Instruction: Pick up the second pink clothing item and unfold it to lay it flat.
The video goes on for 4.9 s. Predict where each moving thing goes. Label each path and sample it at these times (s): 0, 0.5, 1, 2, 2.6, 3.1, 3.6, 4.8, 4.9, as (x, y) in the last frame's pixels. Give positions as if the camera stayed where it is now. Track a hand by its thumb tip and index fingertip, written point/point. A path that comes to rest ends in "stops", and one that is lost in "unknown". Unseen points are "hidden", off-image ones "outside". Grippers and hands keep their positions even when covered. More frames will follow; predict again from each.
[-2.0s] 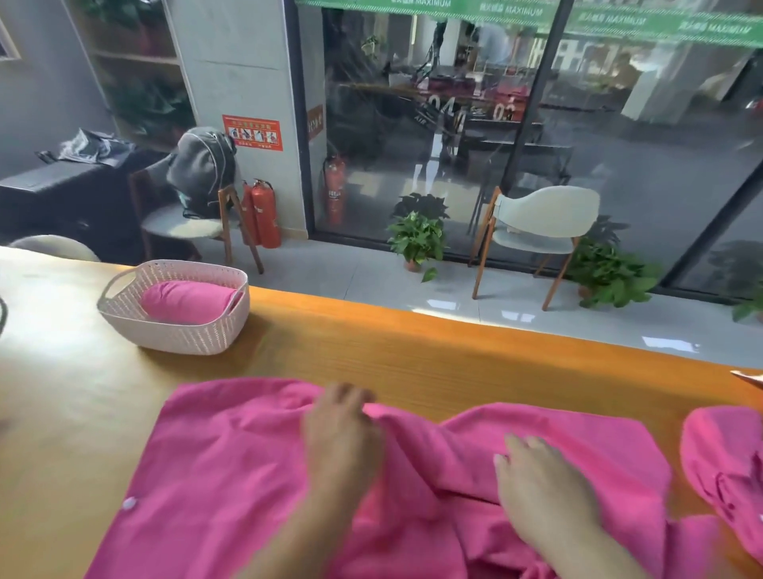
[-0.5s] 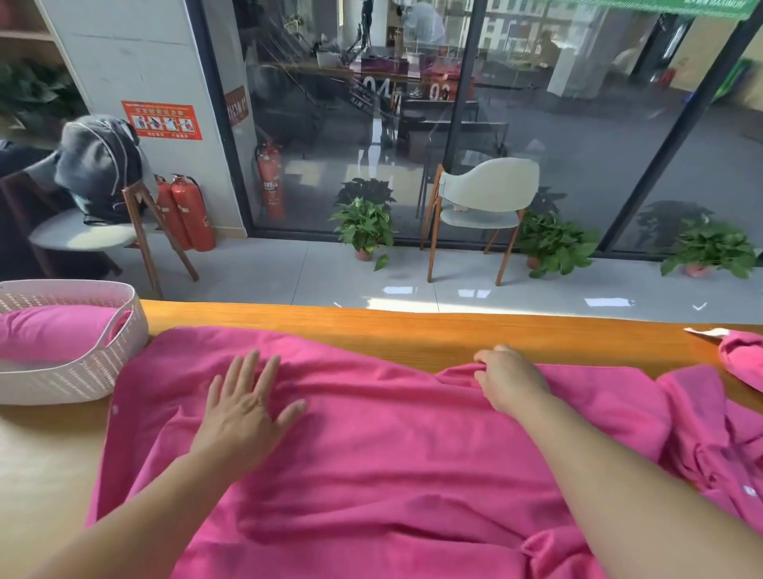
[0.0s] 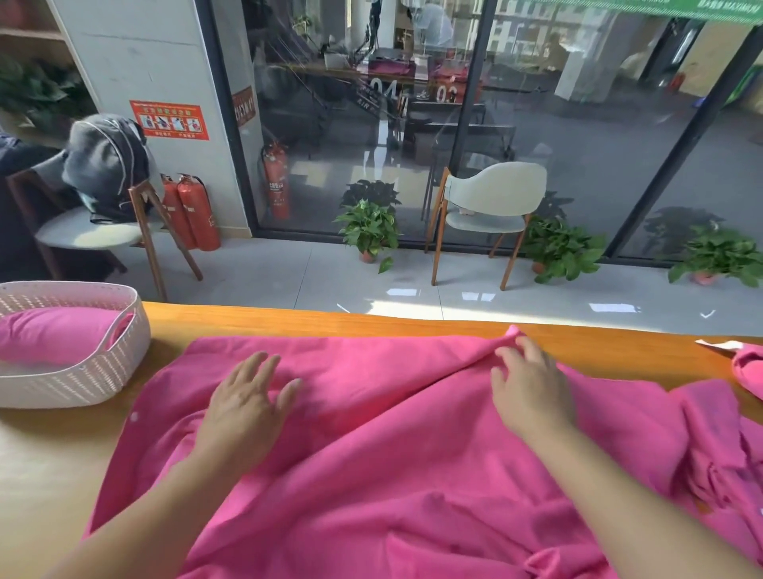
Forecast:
pink garment with white buttons: (387, 472) (382, 461) (381, 461) (480, 455) (433, 454) (428, 452) (428, 454) (408, 441) (410, 442)
left hand: (299, 380)/(274, 355) (306, 376)/(276, 338) (327, 418)/(290, 373) (501, 393)/(462, 345) (355, 372)/(313, 348) (301, 380)/(267, 358) (228, 349)/(229, 350) (257, 341)/(232, 308) (269, 357)/(248, 335)
right hand: (496, 362)/(500, 342) (463, 429)/(470, 392) (581, 368)/(570, 368) (543, 388)/(563, 365) (552, 394)/(585, 378) (463, 428)/(480, 382) (462, 430)/(483, 388) (279, 405)/(312, 356) (280, 407)/(312, 357)

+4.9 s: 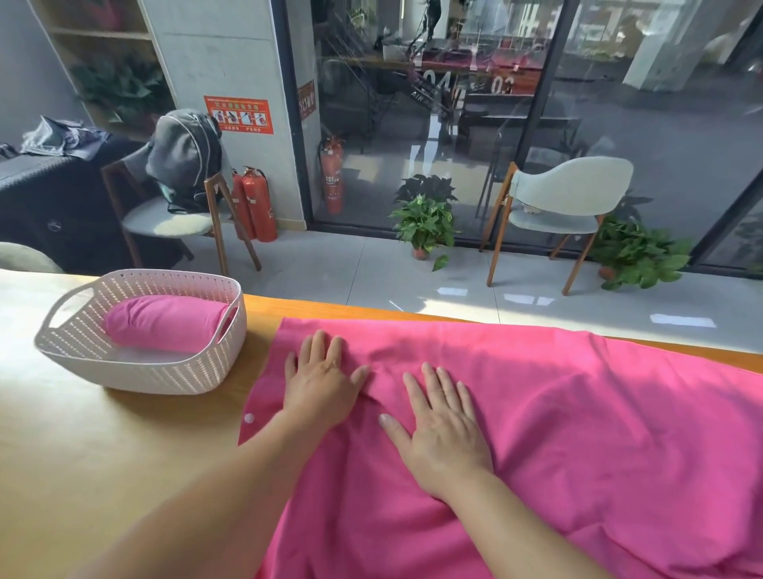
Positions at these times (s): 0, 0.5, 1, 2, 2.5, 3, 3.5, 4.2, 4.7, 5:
pink garment with white buttons: (525, 466) (523, 464) (520, 463) (494, 496) (513, 495) (524, 517) outside hidden hidden hidden
left hand: (364, 358)/(339, 333) (331, 350)/(332, 345) (345, 305)/(334, 276) (426, 379)/(392, 338) (482, 403)/(438, 350) (499, 402)/(459, 344) outside/(546, 566) unknown
right hand: (388, 415)/(410, 361) (384, 420)/(409, 398) (386, 420)/(409, 394) (604, 407)/(624, 380) (636, 419)/(664, 395) (645, 423)/(677, 400) outside unknown

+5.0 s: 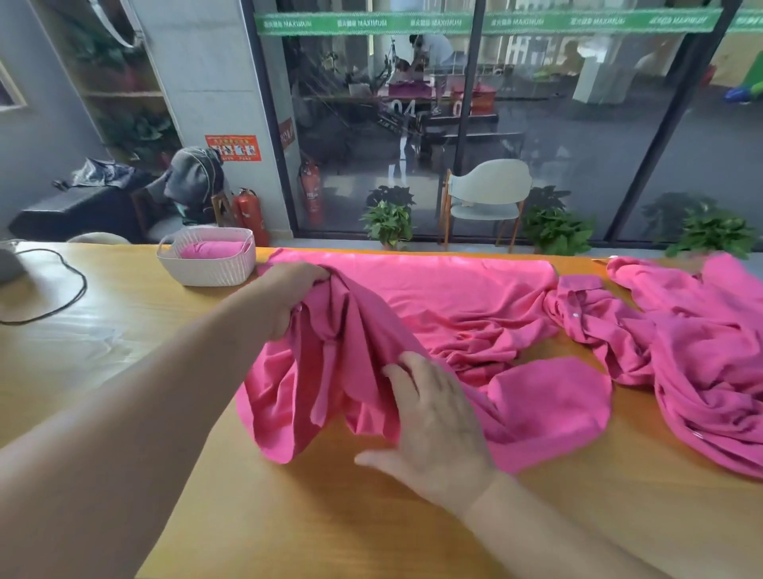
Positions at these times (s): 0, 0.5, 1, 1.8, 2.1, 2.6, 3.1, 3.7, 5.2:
pink garment with white buttons: (387, 340) (364, 344) (327, 326) (370, 290) (380, 284) (389, 312) (377, 320) (364, 304) (407, 311)
left hand: (329, 274)/(330, 289) (293, 289)/(290, 297) (251, 239)/(255, 244) (274, 204)/(270, 220) (290, 208)/(287, 213) (376, 293)/(365, 289) (363, 306)/(354, 287) (484, 286)/(464, 281) (489, 291)/(490, 297)
right hand: (357, 464)/(389, 375) (357, 271)/(351, 278) (362, 338)/(369, 334) (441, 210)/(463, 209) (444, 206)/(452, 204) (445, 273)/(451, 260) (479, 286)/(495, 304) (495, 260)/(484, 258) (518, 280)/(519, 287)

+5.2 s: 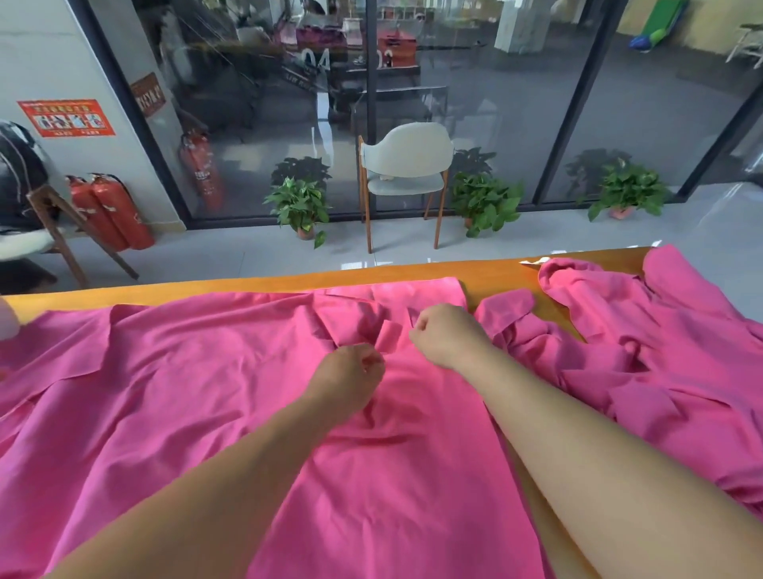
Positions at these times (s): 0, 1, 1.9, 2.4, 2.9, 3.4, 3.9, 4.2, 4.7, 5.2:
pink garment with white buttons: (244, 418) (320, 396) (335, 373) (327, 378) (320, 395) (256, 474) (203, 538) (192, 569) outside (195, 545)
left hand: (377, 360)/(381, 365) (380, 316)/(388, 288) (348, 298)/(355, 295) (355, 283)/(349, 287) (370, 292)/(367, 276) (394, 457)/(389, 460) outside outside outside outside
right hand: (419, 333)/(422, 345) (401, 299)/(410, 309) (443, 282)/(447, 296) (469, 288)/(460, 284) (429, 285)/(426, 286) (400, 474)/(434, 489) outside outside outside outside

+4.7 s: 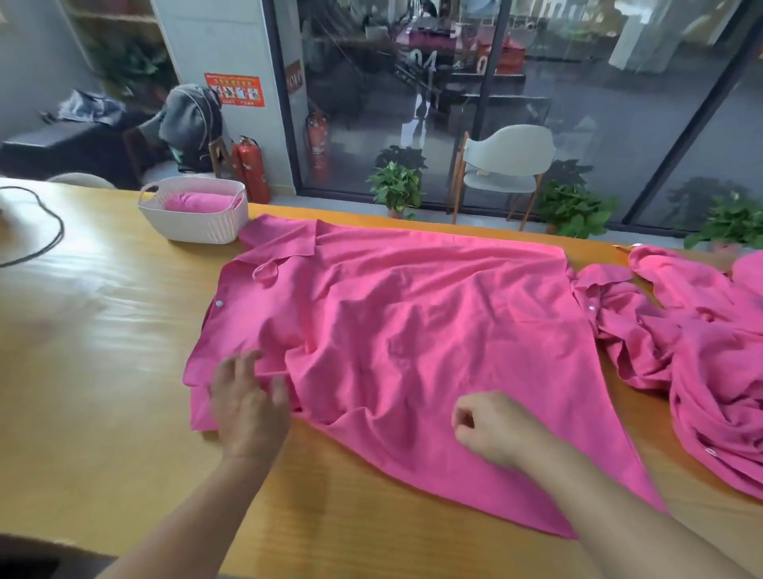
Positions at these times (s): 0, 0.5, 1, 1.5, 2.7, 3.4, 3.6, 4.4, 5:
pink garment with white buttons: (399, 352) (392, 331) (344, 333) (316, 325) (289, 309) (300, 289) (303, 303) (310, 290) (308, 273)
left hand: (276, 377)/(261, 356) (180, 377)/(188, 387) (91, 414)/(67, 411) (48, 432)/(57, 421) (222, 310)/(216, 285) (219, 261)/(218, 263) (237, 250)/(226, 250) (261, 223)/(264, 230) (263, 216)/(267, 210)
right hand: (466, 428)/(458, 435) (285, 368)/(287, 369) (306, 372)/(316, 370) (305, 365)/(313, 367) (285, 262)/(277, 258) (257, 228)/(267, 234) (265, 232)/(270, 237) (277, 244)/(264, 236) (261, 215)/(258, 215)

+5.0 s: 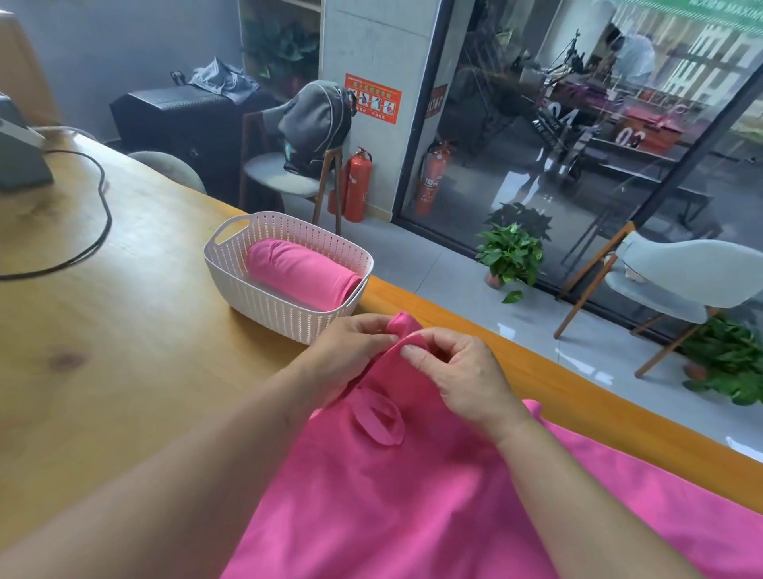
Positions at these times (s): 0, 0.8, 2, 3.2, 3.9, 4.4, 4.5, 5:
pink garment with white buttons: (465, 525) (467, 539) (397, 521) (426, 533) (454, 569) outside outside outside
left hand: (402, 342)/(412, 333) (395, 343)/(401, 340) (259, 423)/(240, 450) (254, 416)/(235, 443) (265, 430)/(242, 460) (211, 464)/(189, 492) (188, 503)/(154, 541) (92, 557)/outside
right hand: (402, 347)/(398, 348) (404, 325)/(406, 323) (393, 297)/(397, 302) (385, 363)/(417, 332) (499, 441)/(530, 408) (285, 424)/(298, 381) (286, 422)/(302, 376) (274, 422)/(305, 372)

